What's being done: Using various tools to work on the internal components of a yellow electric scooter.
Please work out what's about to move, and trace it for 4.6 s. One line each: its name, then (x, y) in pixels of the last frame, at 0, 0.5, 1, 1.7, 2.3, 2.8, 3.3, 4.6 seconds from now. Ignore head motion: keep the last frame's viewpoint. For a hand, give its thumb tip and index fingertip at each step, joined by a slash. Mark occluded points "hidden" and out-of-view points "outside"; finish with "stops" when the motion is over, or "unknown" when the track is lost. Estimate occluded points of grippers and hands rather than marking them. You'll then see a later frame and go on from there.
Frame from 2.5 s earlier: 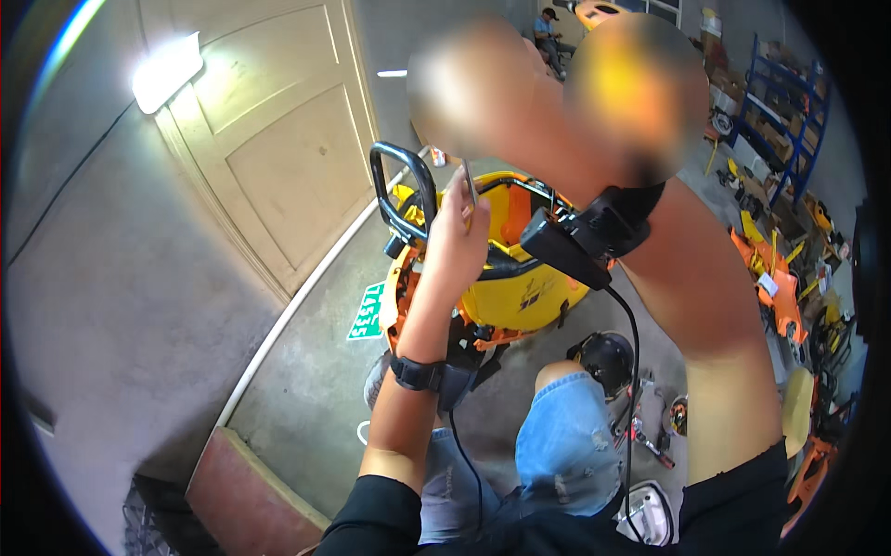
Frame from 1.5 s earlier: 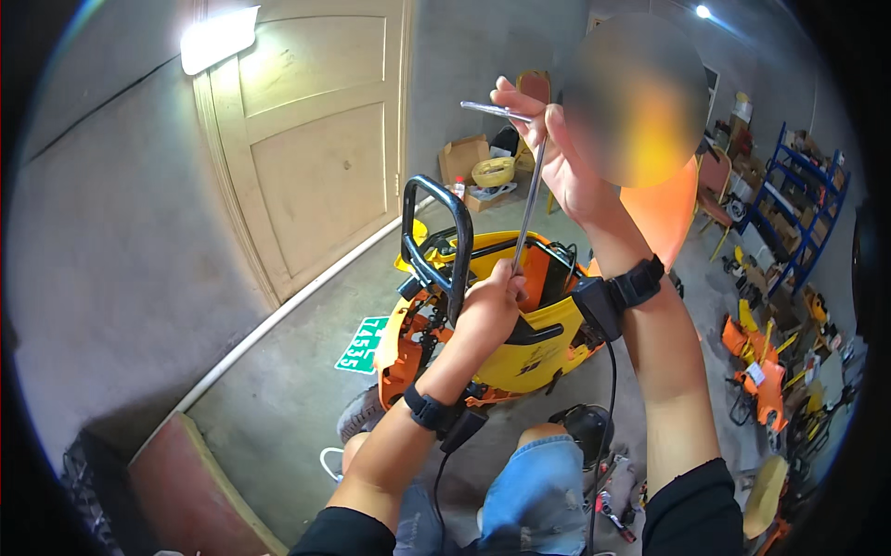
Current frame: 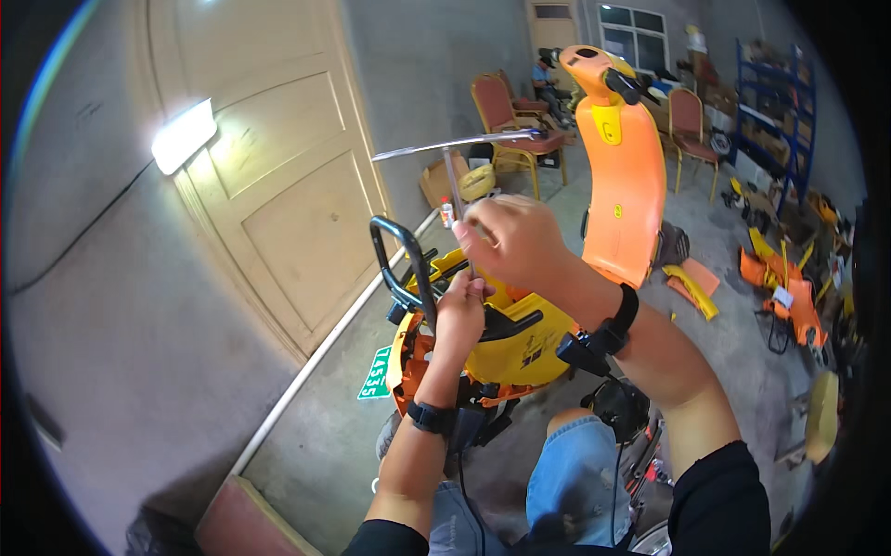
metal T-handle socket wrench: (455, 195) (470, 216) (458, 221) (463, 221) (470, 215) (448, 224) (466, 218) (467, 206)
right hand: (461, 229)/(473, 213) (436, 119)/(424, 159) (416, 138)/(429, 141) (436, 164)/(448, 137) (441, 129)/(419, 142) (389, 140)/(390, 144) (436, 153)/(453, 149) (455, 155)/(452, 131)

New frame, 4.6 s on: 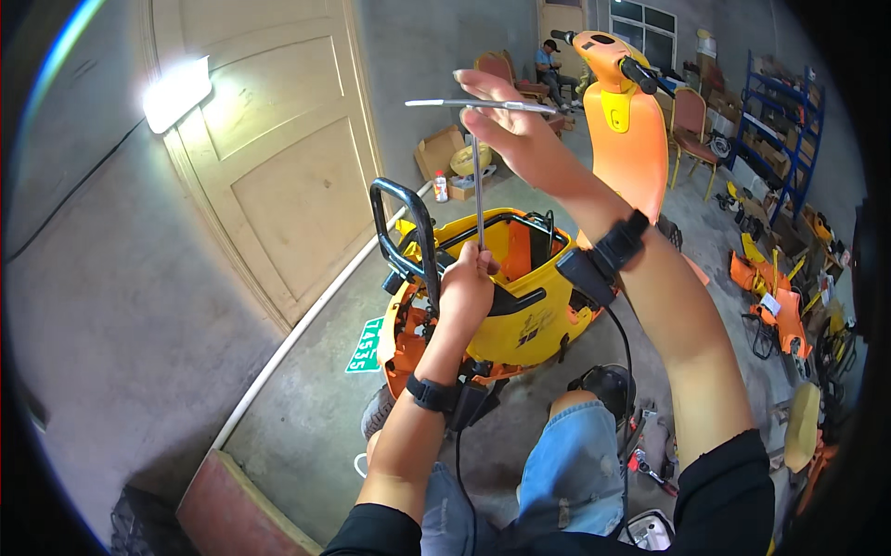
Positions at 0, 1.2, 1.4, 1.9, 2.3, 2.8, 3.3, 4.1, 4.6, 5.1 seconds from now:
metal T-handle socket wrench: (477, 174) (476, 201) (480, 188) (473, 177) (468, 175) (460, 172) (487, 176) (454, 192) (468, 208) (491, 209)
right hand: (475, 118)/(470, 94) (475, 132)/(477, 119) (452, 129)/(462, 130) (482, 112)/(440, 105) (470, 108)/(449, 102) (478, 131)/(488, 121) (491, 129)/(499, 123) (417, 124)/(431, 109) (474, 148)/(468, 134) (523, 178)/(518, 155)

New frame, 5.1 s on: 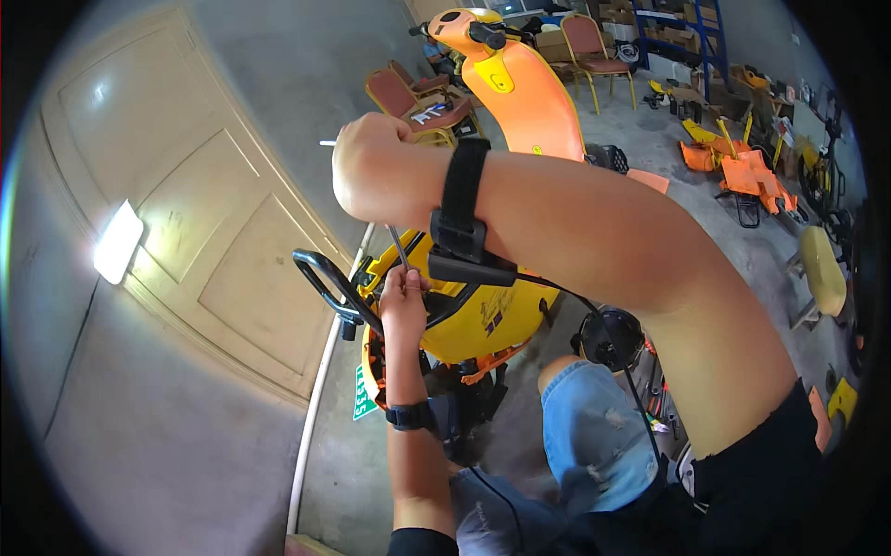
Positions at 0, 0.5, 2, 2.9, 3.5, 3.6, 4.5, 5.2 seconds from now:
metal T-handle socket wrench: (394, 234) (366, 220) (352, 218) (364, 226) (366, 153) (367, 155) (364, 216) (357, 230)
left hand: (412, 271)/(415, 272) (409, 276)/(417, 275) (401, 272)/(413, 278) (398, 269)/(405, 271) (411, 276)/(408, 273) (410, 278)/(408, 276) (410, 269)/(416, 272) (393, 267)/(407, 268)
right hand: (399, 198)/(389, 178) (343, 193)/(297, 183) (329, 154)/(311, 129) (291, 188)/(300, 178) (340, 205)/(324, 185) (333, 214)/(325, 191) (292, 157)/(282, 175) (288, 182)/(296, 177)

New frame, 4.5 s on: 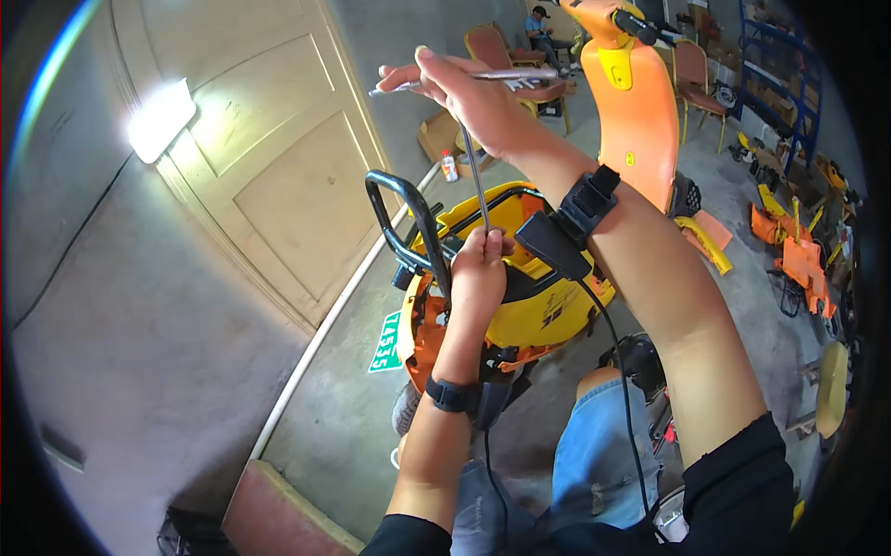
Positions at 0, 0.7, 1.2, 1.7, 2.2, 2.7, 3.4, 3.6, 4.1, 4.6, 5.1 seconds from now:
metal T-handle socket wrench: (472, 157) (456, 169) (471, 172) (457, 163) (474, 162) (491, 152) (486, 159) (467, 152) (460, 156) (459, 164) (494, 180)
left hand: (496, 232)/(498, 238) (480, 223)/(489, 229) (484, 225)/(492, 231) (492, 233)/(496, 239) (499, 235)/(500, 228) (508, 232)/(490, 221) (493, 234)/(497, 227) (487, 231)/(493, 226) (485, 227)/(487, 214) (484, 223)/(490, 222) (496, 229)/(498, 230)
right hand: (419, 60)/(392, 79) (396, 89)/(405, 88) (462, 103)/(464, 97) (440, 74)/(474, 102) (417, 87)/(399, 85) (458, 79)/(480, 71) (497, 110)/(501, 124) (485, 97)/(473, 58) (426, 89)/(427, 93) (427, 102)/(436, 95) (513, 125)/(498, 106)

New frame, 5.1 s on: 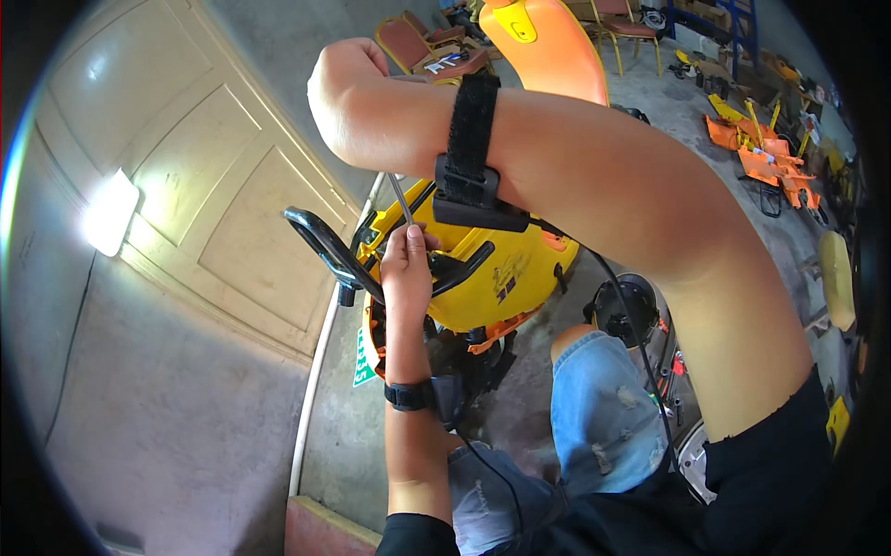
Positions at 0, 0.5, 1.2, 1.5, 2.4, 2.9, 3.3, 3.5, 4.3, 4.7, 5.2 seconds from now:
metal T-handle socket wrench: (394, 182) (367, 174) (352, 177) (370, 177) (351, 177) (344, 193) (359, 194) (378, 192) (357, 184) stops
right hand: (389, 126)/(373, 112) (334, 126)/(304, 105) (296, 148)/(303, 132) (288, 146)/(311, 101) (332, 113)/(297, 101) (284, 166)/(279, 151) (301, 141)/(290, 119) (351, 129)/(336, 111) (314, 153)/(277, 148) (294, 156)/(297, 132) (300, 140)/(295, 124)

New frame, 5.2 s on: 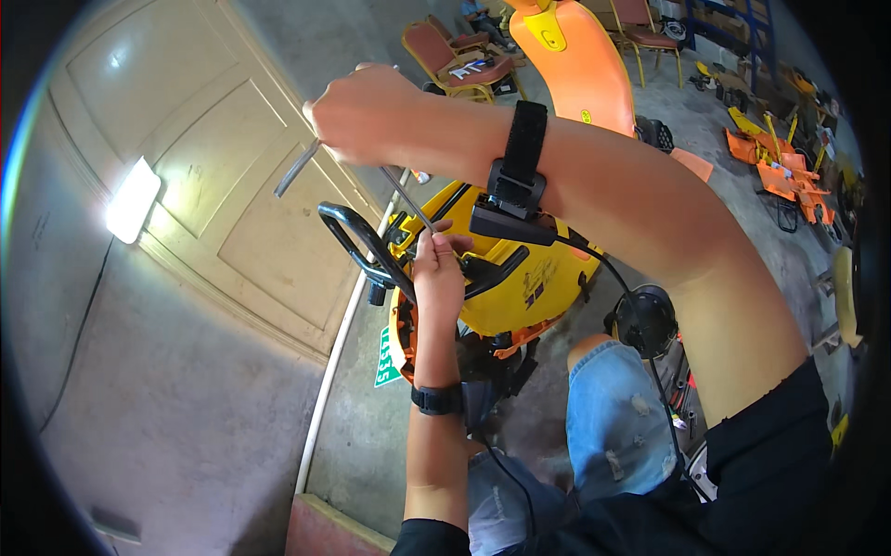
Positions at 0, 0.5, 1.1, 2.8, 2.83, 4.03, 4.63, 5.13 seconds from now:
metal T-handle socket wrench: (397, 186) (422, 218) (408, 198) (400, 209) (399, 210) (394, 210) (407, 229) (404, 207)
left hand: (441, 232)/(448, 226) (344, 235)/(339, 216) (330, 113)/(334, 139) (316, 116)/(321, 119) (316, 117)/(317, 117) (386, 152)/(379, 115) (446, 113)/(427, 132) (394, 113)/(387, 136)
right hand: (340, 135)/(335, 119) (345, 136)/(348, 126) (363, 120)/(405, 116) (360, 131)/(375, 129) (359, 132)/(374, 129) (340, 140)/(311, 104) (314, 164)/(336, 145) (327, 154)/(341, 142)

